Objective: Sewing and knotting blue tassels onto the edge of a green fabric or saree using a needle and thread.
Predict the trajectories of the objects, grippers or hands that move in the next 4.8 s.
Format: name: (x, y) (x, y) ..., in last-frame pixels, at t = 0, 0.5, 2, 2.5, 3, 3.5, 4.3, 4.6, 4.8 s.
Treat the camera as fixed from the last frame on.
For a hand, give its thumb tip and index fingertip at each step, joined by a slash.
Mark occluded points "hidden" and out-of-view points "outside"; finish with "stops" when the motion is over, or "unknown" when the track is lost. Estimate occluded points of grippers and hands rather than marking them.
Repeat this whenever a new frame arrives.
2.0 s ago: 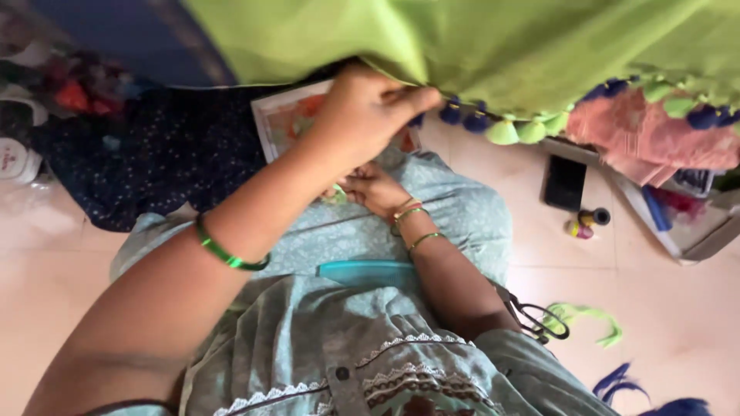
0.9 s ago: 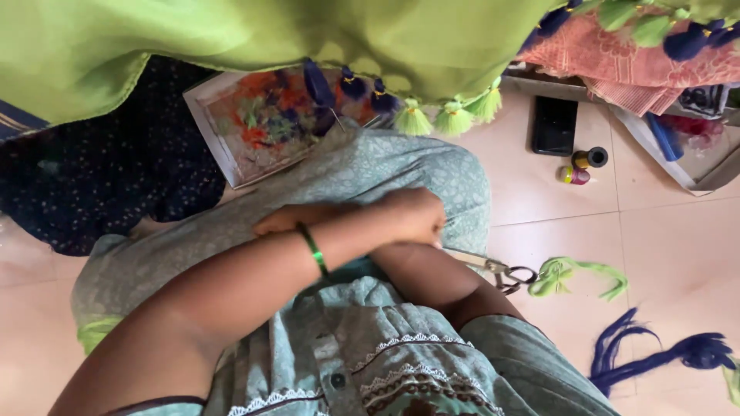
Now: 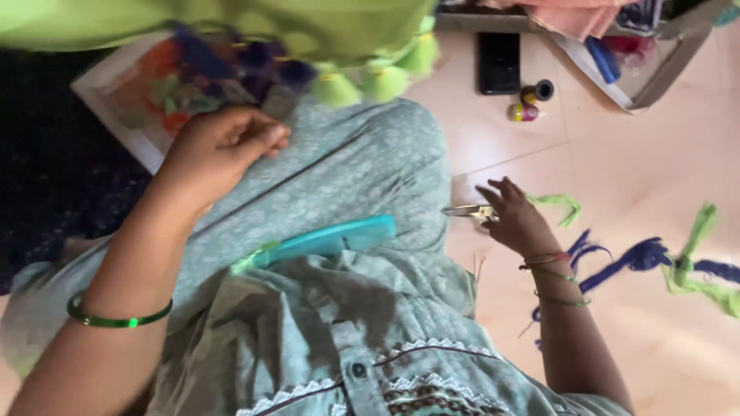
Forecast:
green and blue saree: (243, 23) (243, 23) outside outside outside outside outside outside outside
black-handled scissors: (479, 211) (451, 166) (399, 203) stops
blue thread tassel: (199, 54) hidden hidden hidden (313, 115) (323, 107) (323, 108) (315, 104) (313, 106)
gold thread strand: hidden hidden hidden hidden outside outside outside outside (360, 14)
left hand: (279, 132)/(283, 135) (248, 196)/(247, 192) (327, 45)/(316, 30) (323, 78)/(302, 60) (337, 75)/(353, 80) (352, 77)/(365, 75) (351, 75)/(363, 77) (346, 74)/(360, 74) (350, 73)/(360, 82)
right hand: (483, 222)/(476, 185) (442, 186)/(438, 151) (380, 109)/(372, 88) (353, 69)/(342, 75) (379, 122)/(379, 121) outside outside outside (375, 84)/(359, 80)

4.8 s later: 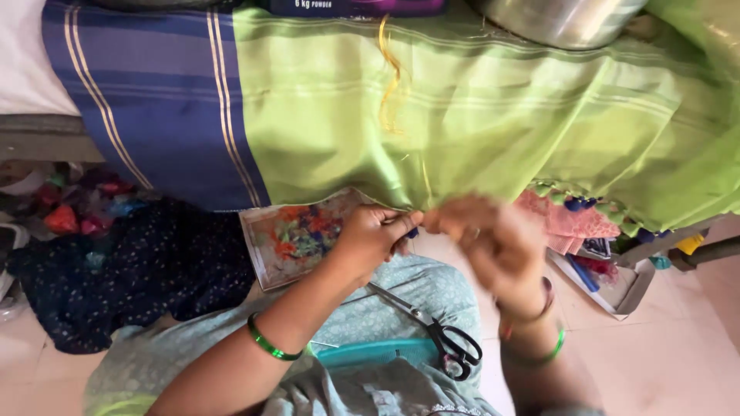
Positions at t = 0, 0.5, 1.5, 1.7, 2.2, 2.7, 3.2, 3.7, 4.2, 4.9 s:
green and blue saree: (387, 116) (379, 132) (385, 133) (385, 129) (403, 133) (393, 112) (398, 105) (399, 104) (412, 115) (408, 112)
blue thread tassel: (412, 231) (400, 224) (398, 225) (394, 222) (395, 221) (373, 221) (362, 213) (351, 205) (369, 210) hidden
gold thread strand: (425, 185) (423, 215) (418, 270) (416, 268) (433, 234) (412, 191) (409, 191) (387, 181) hidden hidden
left hand: (419, 217)/(422, 223) (394, 207)/(401, 211) (397, 206)/(406, 215) (392, 202)/(403, 210) (401, 206)/(405, 214) (381, 205)/(389, 207) (392, 212)/(394, 207) (367, 202)/(367, 193) (391, 208)/(393, 210) (369, 208)/(369, 197)
right hand: (456, 225)/(449, 222) (634, 292)/(618, 263) (430, 291)/(442, 284) (438, 298)/(447, 288) (440, 280)/(435, 256) (398, 198)/(387, 187) (382, 184)/(371, 177) (353, 171)/(347, 166) (386, 230)/(379, 203) (377, 176)/(370, 176)

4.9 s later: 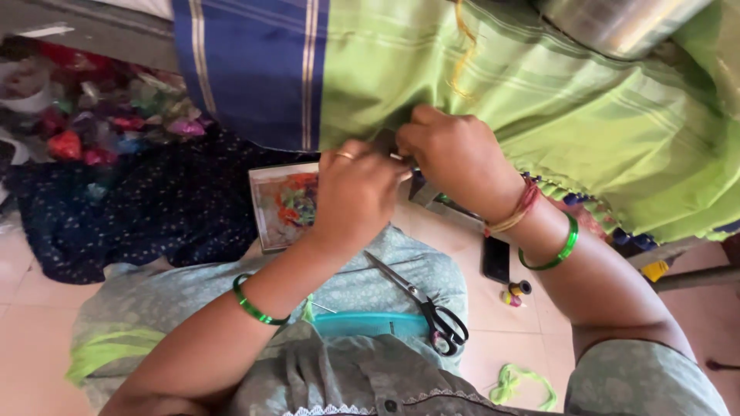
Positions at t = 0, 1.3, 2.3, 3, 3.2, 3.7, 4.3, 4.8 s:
green and blue saree: (462, 90) (443, 105) (431, 106) (429, 103) (434, 105) (429, 97) stops
blue thread tassel: hidden (397, 186) (401, 188) (408, 199) (412, 197) (418, 193) (427, 188) (428, 189)
left hand: (403, 180)/(406, 169) (409, 191)/(410, 188) (416, 190)/(413, 187) (406, 188)/(400, 184) (421, 196)/(408, 194) (420, 199)/(410, 197) (416, 198)/(414, 193) (413, 194)/(410, 185)
right hand: (416, 149)/(408, 149) (444, 208)/(430, 200) (433, 190)/(438, 188) (420, 188)/(418, 194) (424, 188)/(420, 194) (423, 186)/(428, 191) (445, 179)/(443, 173) (433, 192)/(429, 181)

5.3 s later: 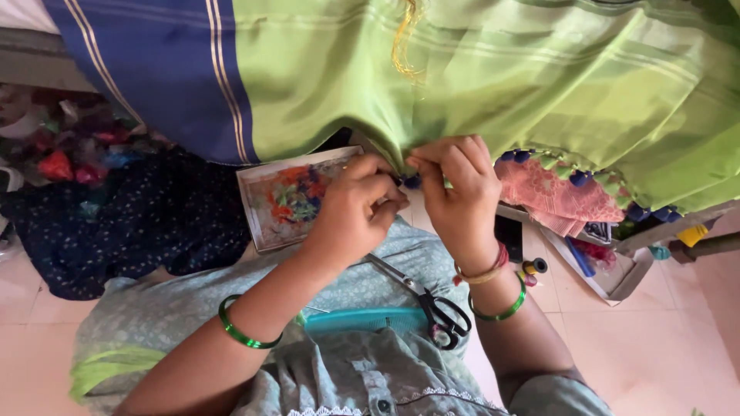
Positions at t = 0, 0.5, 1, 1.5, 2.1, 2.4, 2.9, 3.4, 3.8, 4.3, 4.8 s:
green and blue saree: (399, 83) (404, 86) (418, 87) (397, 86) (391, 82) (395, 82) (410, 86) (408, 88) (393, 85) (419, 139) (403, 91)
black-handled scissors: (422, 295) (422, 295) (422, 295) (422, 295) (422, 295) (422, 295) (422, 295) (422, 295) (422, 295) (419, 288) (471, 311)
blue thread tassel: (410, 181) (409, 188) (407, 194) (393, 189) (405, 177) (394, 193) (405, 198) (416, 203) (394, 173) (383, 156) (412, 153)
gold thread strand: hidden hidden (411, 185) (403, 186) (396, 171) (402, 174) (412, 180) (422, 186) (399, 177) (384, 164) (400, 152)
left hand: (399, 203)/(398, 200) (417, 200)/(431, 176) (395, 196)/(401, 183) (391, 179)/(383, 183) (399, 187)/(396, 185) (392, 185)/(388, 183) (423, 189)/(418, 185) (406, 177)/(410, 175) (388, 190)/(382, 187) (381, 185)/(379, 185) (394, 158)/(389, 162)
right hand: (423, 156)/(421, 155) (426, 201)/(426, 196) (427, 195)/(425, 185) (424, 198)/(415, 187) (420, 175)/(420, 153) (410, 189)/(396, 170) (426, 209)/(435, 182) (441, 186)/(451, 190) (411, 200)/(409, 197) (440, 304)/(440, 293) (480, 347)/(483, 339)

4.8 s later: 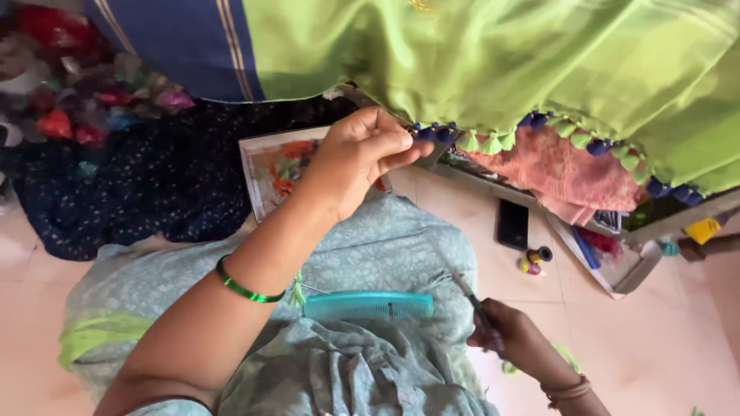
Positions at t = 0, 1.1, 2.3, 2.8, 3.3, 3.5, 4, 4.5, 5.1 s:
green and blue saree: (422, 60) (434, 34) (436, 39) (423, 54) (423, 54) (423, 54) (423, 54) (385, 110) (403, 75)
black-handled scissors: (474, 303) (533, 222) (496, 178) (454, 263) (443, 272) (435, 277) stops
blue thread tassel: (423, 134) (410, 143) (403, 104) (399, 122) (399, 122) (399, 122) (399, 122) (388, 138) (404, 136)
blue thread offcut: hidden hidden hidden (353, 174) (352, 185) (330, 178) hidden hidden hidden
sewing needle: hidden hidden hidden hidden (356, 203) (343, 194) (505, 278) hidden hidden
left hand: (404, 138)/(399, 142) (420, 132)/(424, 129) (404, 139)/(412, 143) (355, 178)/(363, 179) (347, 184)/(351, 183) (334, 184)/(324, 166) (297, 142)/(292, 119) (364, 93)/(378, 103) (403, 131)/(414, 124)
right hand: (481, 339)/(485, 331) (530, 274)/(556, 251) (503, 222)/(523, 201) (459, 295)/(479, 285) (358, 211)/(355, 207) (357, 207)/(353, 205) (502, 282)/(501, 285) (488, 386)/(494, 398) (540, 253)/(538, 248)

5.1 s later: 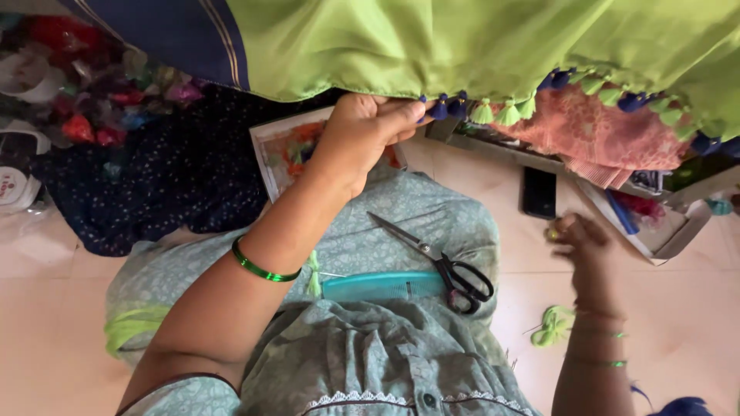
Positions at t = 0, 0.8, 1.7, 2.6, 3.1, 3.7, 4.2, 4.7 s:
green and blue saree: (416, 49) (397, 43) hidden hidden hidden hidden hidden hidden
black-handled scissors: (437, 260) (437, 260) (437, 260) (408, 214) (431, 244) stops
blue thread tassel: (421, 112) (431, 124) hidden hidden hidden hidden hidden hidden
small green tassel on a needle: (313, 273) (313, 273) (313, 273) (306, 241) (303, 225) (317, 231) stops
light green thread skein: (553, 326) (553, 326) (553, 326) (553, 326) (553, 326) (564, 285) (553, 284) (539, 275)
left hand: (419, 107)/(430, 99) (415, 88)/(434, 102) (374, 167)/(371, 162) (308, 249)/(314, 246) (311, 224)/(309, 225) (320, 223)/(316, 218) (316, 223)/(310, 220) (290, 230)/(285, 225)
right hand: (571, 227)/(568, 222) outside unknown

